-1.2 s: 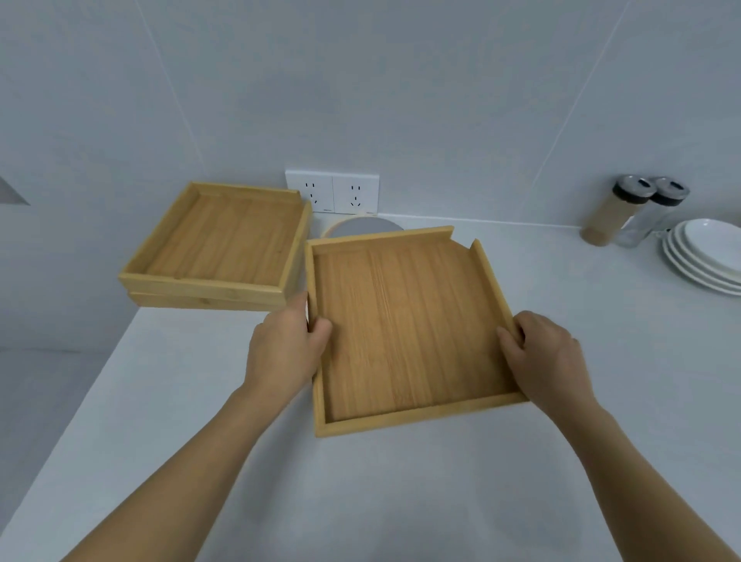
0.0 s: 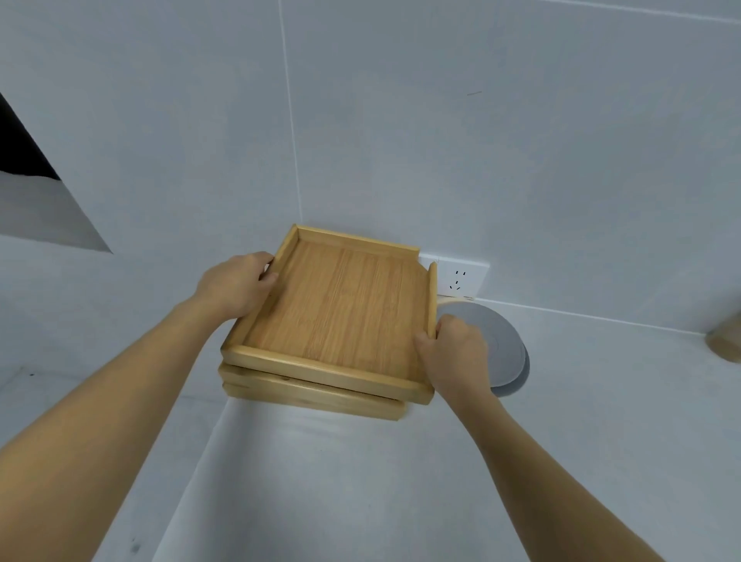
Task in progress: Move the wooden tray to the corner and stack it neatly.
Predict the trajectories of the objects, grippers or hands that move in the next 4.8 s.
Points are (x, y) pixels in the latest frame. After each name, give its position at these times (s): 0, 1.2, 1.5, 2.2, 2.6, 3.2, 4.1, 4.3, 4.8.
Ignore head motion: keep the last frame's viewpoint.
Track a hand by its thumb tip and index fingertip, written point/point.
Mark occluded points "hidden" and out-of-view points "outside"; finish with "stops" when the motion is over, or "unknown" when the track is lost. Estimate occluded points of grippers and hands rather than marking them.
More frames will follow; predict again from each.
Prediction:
left hand: (274, 266)/(272, 267) (273, 403)/(254, 356) (263, 389)/(251, 364) (262, 387)/(258, 381) (265, 395)/(254, 385) (262, 394)/(253, 386) (263, 432)/(229, 367) (225, 420)/(179, 400) (509, 359)/(457, 307)
right hand: (427, 328)/(442, 348) (374, 427)/(393, 356) (377, 421)/(389, 366) (384, 410)/(390, 382) (383, 407)/(391, 386) (383, 408)/(404, 412) (433, 409)/(457, 352) (474, 411)/(505, 349) (560, 372)/(596, 320)

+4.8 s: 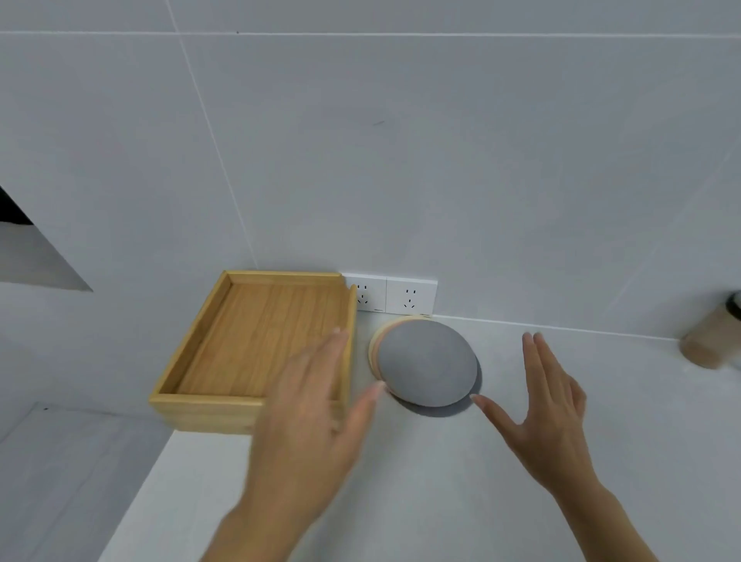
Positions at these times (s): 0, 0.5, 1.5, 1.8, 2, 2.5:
stack of round gray mats: (426, 364) (426, 364) (442, 370) (436, 367) (436, 367) (434, 360)
left hand: (381, 383)/(348, 332) (488, 414)/(423, 329) (430, 331)/(401, 319) (451, 395)/(387, 340) (429, 416)/(409, 358) (436, 398)/(392, 352)
right hand: (477, 390)/(522, 334) (483, 393)/(523, 328) (454, 412)/(474, 362) (456, 415)/(473, 356) (458, 418)/(472, 356) (454, 389)/(472, 369)

